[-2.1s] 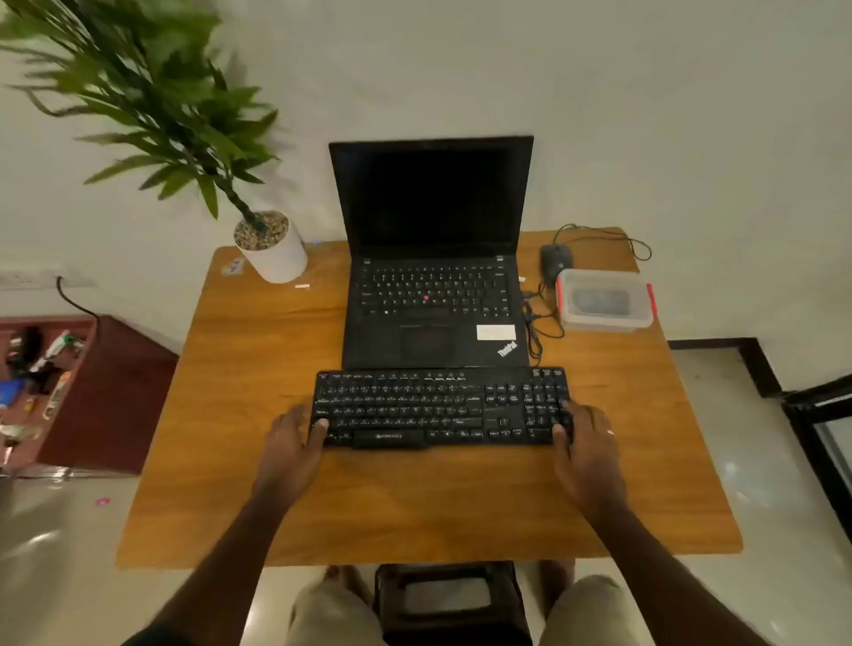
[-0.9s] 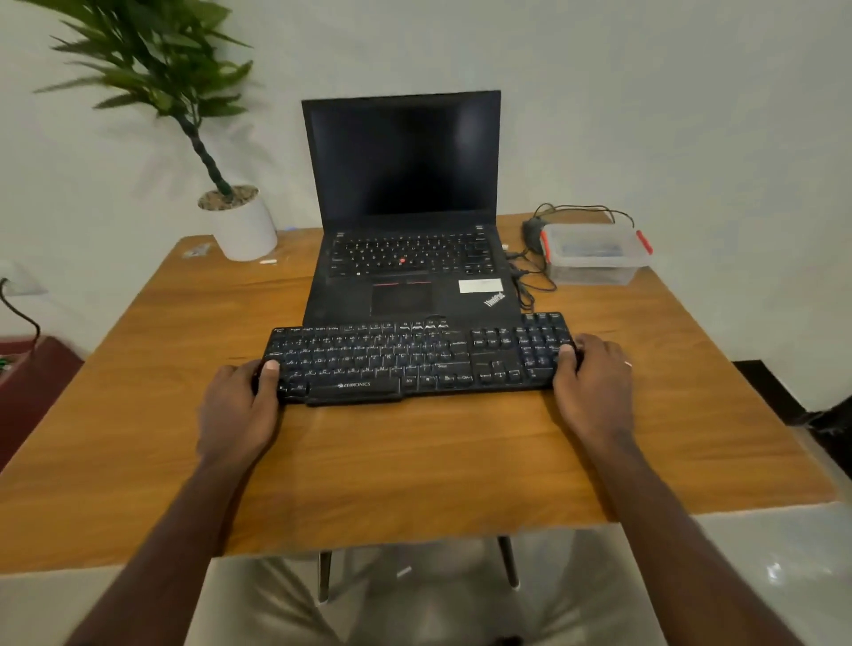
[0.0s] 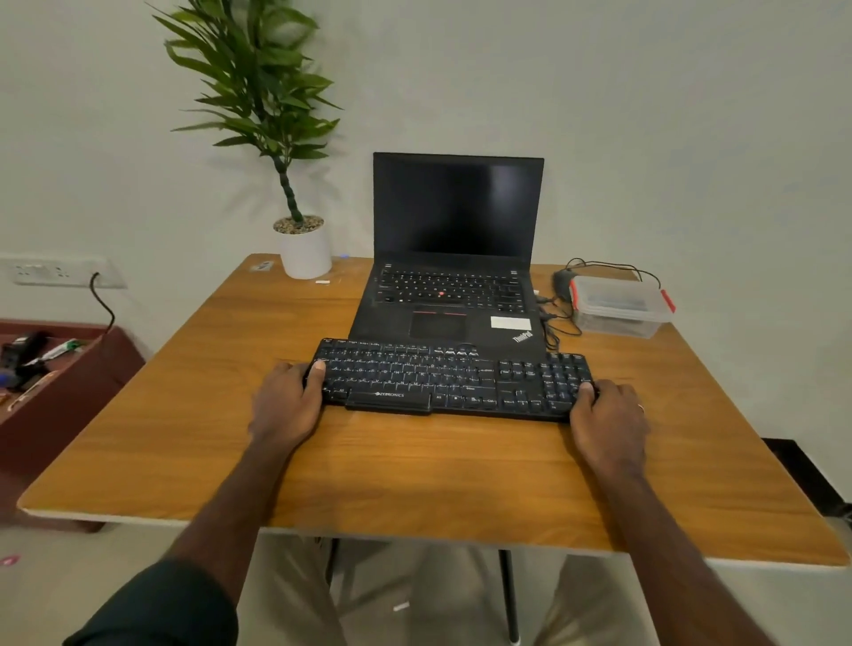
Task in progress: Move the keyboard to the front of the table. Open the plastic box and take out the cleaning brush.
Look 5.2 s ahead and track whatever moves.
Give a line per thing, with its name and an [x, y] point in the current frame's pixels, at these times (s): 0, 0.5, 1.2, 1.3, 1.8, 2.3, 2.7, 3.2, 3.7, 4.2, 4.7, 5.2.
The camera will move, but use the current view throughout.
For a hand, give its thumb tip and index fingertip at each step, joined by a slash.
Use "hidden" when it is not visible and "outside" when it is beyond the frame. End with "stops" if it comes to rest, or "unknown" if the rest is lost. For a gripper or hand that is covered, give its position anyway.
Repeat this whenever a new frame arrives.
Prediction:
black wired keyboard: [450, 380] [443, 389] [439, 455] [439, 454] [430, 444] stops
clear plastic box with red latches: [619, 313] [619, 313] [619, 313] [619, 313] [619, 313] [619, 313] [617, 317] [645, 385] [639, 395] stops
clear plastic lid: [622, 298] [622, 298] [622, 298] [622, 298] [622, 298] [622, 298] [621, 301] [651, 368] [643, 378] [644, 379] [640, 378] [650, 375]
left hand: [315, 360]/[315, 374] [300, 362]/[303, 379] [271, 438]/[278, 437] [269, 432]/[275, 431] [481, 325]/[482, 332] [557, 296]/[556, 310] [569, 300]/[567, 313] [589, 348]/[586, 371] [591, 357]/[586, 371] [587, 358]/[582, 373] [575, 360]/[576, 369] [577, 410]/[585, 359]
right hand: [590, 384]/[595, 388] [594, 383]/[591, 389] [618, 450]/[610, 462] [622, 449]/[613, 461] [619, 355]/[624, 345] [675, 299]/[673, 323] [665, 317]/[666, 324] [714, 397]/[707, 401] [711, 380]/[696, 403] [727, 384]/[724, 388] [705, 384]/[713, 377] [660, 414]/[679, 356]

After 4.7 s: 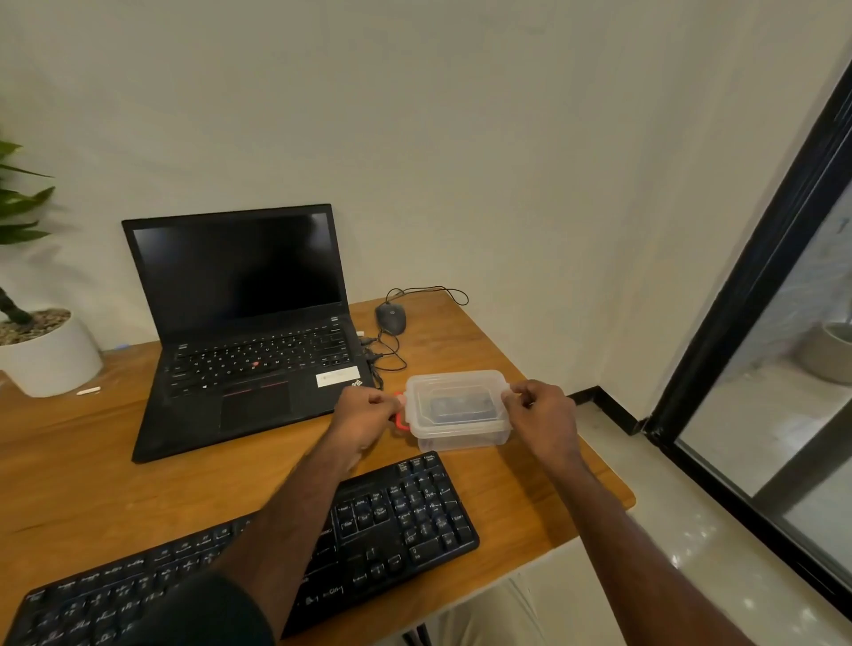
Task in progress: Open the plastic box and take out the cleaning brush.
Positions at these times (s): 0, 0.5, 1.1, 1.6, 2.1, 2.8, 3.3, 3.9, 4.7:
clear plastic lid: [458, 402] [461, 401] [457, 351] [452, 361] [440, 365] stops
black cleaning brush: hidden hidden [464, 412] [464, 412] [464, 411] [449, 378] [343, 424] [296, 440] [281, 456]
left hand: [401, 401]/[404, 410] [412, 455]/[411, 396] [416, 453]/[414, 390] [408, 407]/[406, 371] [398, 402]/[404, 372] [378, 421]/[384, 391] [288, 449]/[292, 421] [281, 462]/[280, 437] [219, 500]/[202, 504]
right hand: [509, 389]/[515, 379] [481, 432]/[483, 372] [494, 344]/[489, 344] [483, 350]/[488, 345] [466, 400]/[463, 385] [448, 390]/[441, 369] [321, 415]/[331, 398] [282, 479]/[280, 422] [280, 451]/[267, 432]

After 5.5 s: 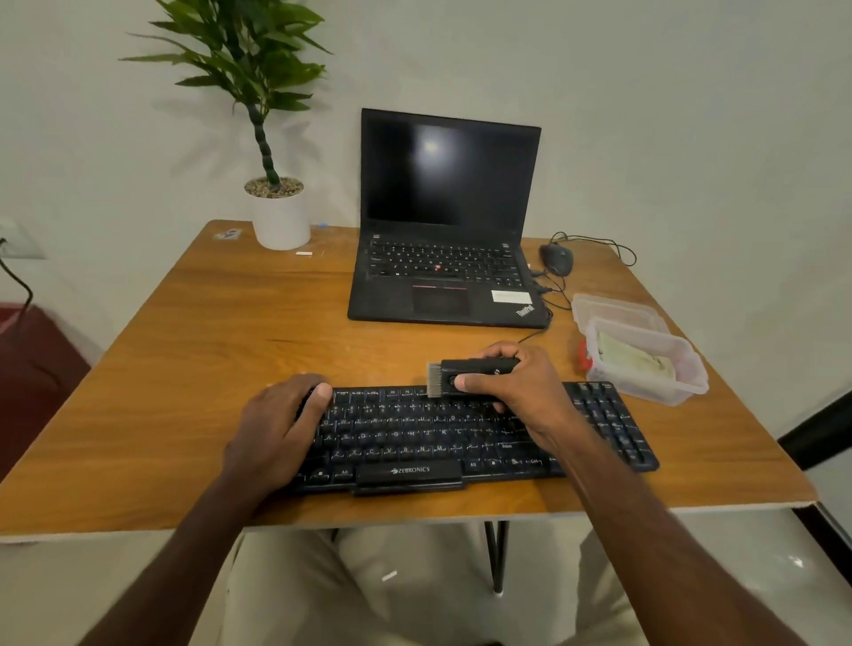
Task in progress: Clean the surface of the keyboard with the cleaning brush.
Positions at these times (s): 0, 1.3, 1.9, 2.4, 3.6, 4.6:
black cleaning brush: [471, 377] [335, 349] [343, 362] [366, 363] [460, 359] [493, 352]
left hand: [322, 383]/[337, 390] [326, 473]/[304, 380] [330, 456]/[318, 382] [330, 457]/[318, 384] [332, 454]/[317, 383] [345, 445]/[324, 379]
right hand: [455, 382]/[474, 368] [313, 353]/[322, 336] [325, 369]/[329, 351] [350, 373]/[349, 349] [448, 363]/[448, 347] [481, 356]/[482, 338]

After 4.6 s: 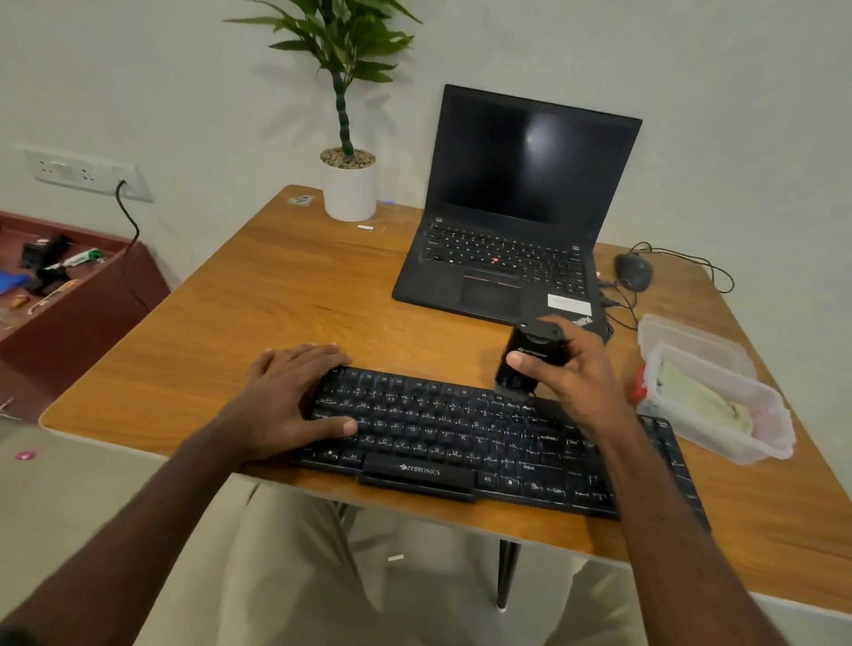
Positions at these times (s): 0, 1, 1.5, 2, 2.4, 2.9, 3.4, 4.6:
black cleaning brush: [528, 360] [543, 353] [528, 354] [546, 361] [517, 366] [575, 360] [579, 374] [628, 384]
left hand: [353, 422]/[351, 353] [497, 479]/[454, 371] [487, 482]/[431, 398] [485, 482]/[431, 398] [485, 479]/[430, 397] [484, 478]/[431, 397] [485, 477]/[430, 397] [548, 493]/[534, 374]
right hand: [512, 361]/[518, 342] [525, 359]/[533, 338] [511, 362]/[516, 339] [523, 368]/[530, 344] [498, 375]/[501, 351] [557, 359]/[566, 341] [560, 373]/[570, 352] [604, 388]/[621, 366]

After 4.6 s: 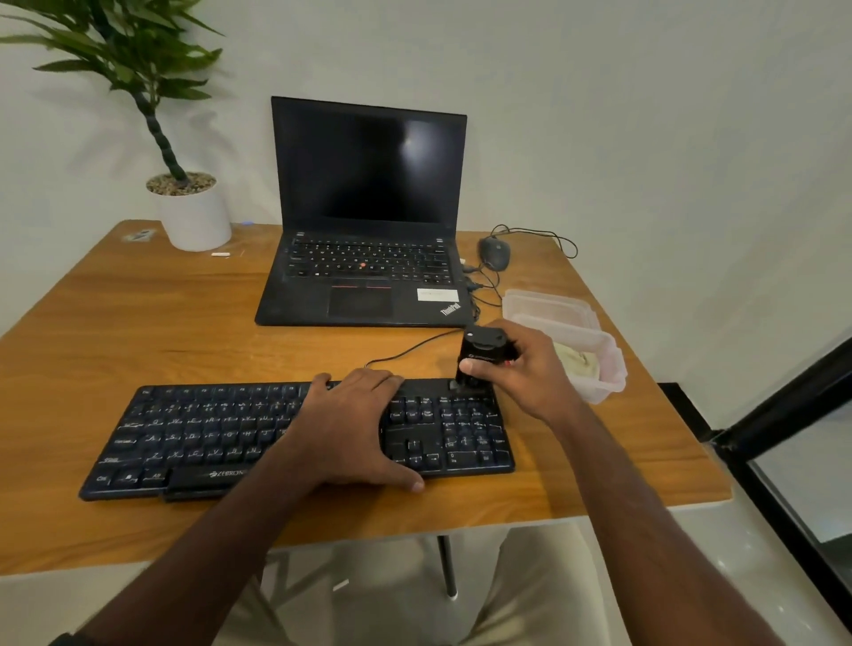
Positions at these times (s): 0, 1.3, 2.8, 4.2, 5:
black cleaning brush: [481, 360] [466, 345] [465, 342] [219, 375] [158, 390]
left hand: [427, 481]/[404, 370] [408, 484]/[389, 369] [410, 484]/[389, 369] [146, 533]/[151, 404] [147, 526]/[146, 398]
right hand: [463, 368]/[471, 345] [448, 352]/[460, 325] [446, 348]/[458, 321] [199, 375]/[210, 354] [138, 399]/[150, 373]

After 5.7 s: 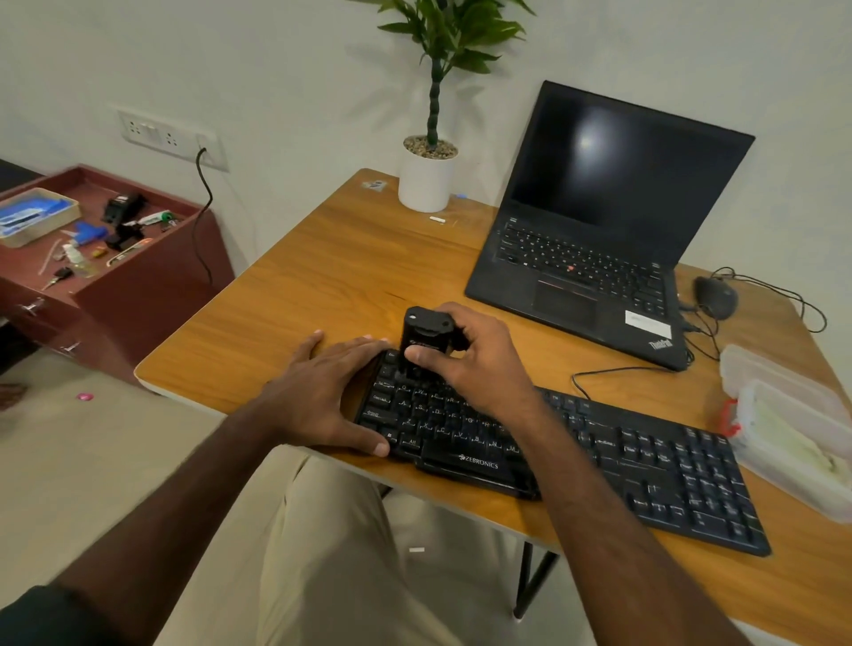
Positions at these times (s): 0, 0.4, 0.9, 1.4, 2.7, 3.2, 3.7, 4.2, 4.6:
black cleaning brush: [426, 345] [405, 335] [473, 336] [515, 354] [557, 377] [548, 376] [559, 379] [603, 387] [619, 393]
left hand: [390, 446]/[389, 335] [391, 444]/[386, 339] [389, 445]/[391, 336] [391, 445]/[392, 335] [389, 449]/[393, 338] [531, 484]/[503, 361] [526, 495]/[504, 361] stops
right hand: [408, 353]/[418, 333] [390, 339]/[399, 323] [457, 338]/[467, 322] [502, 355]/[508, 339] [541, 378]/[545, 357] [538, 379]/[541, 359] [547, 380]/[551, 359] [589, 389]/[592, 364] [607, 393]/[610, 369]

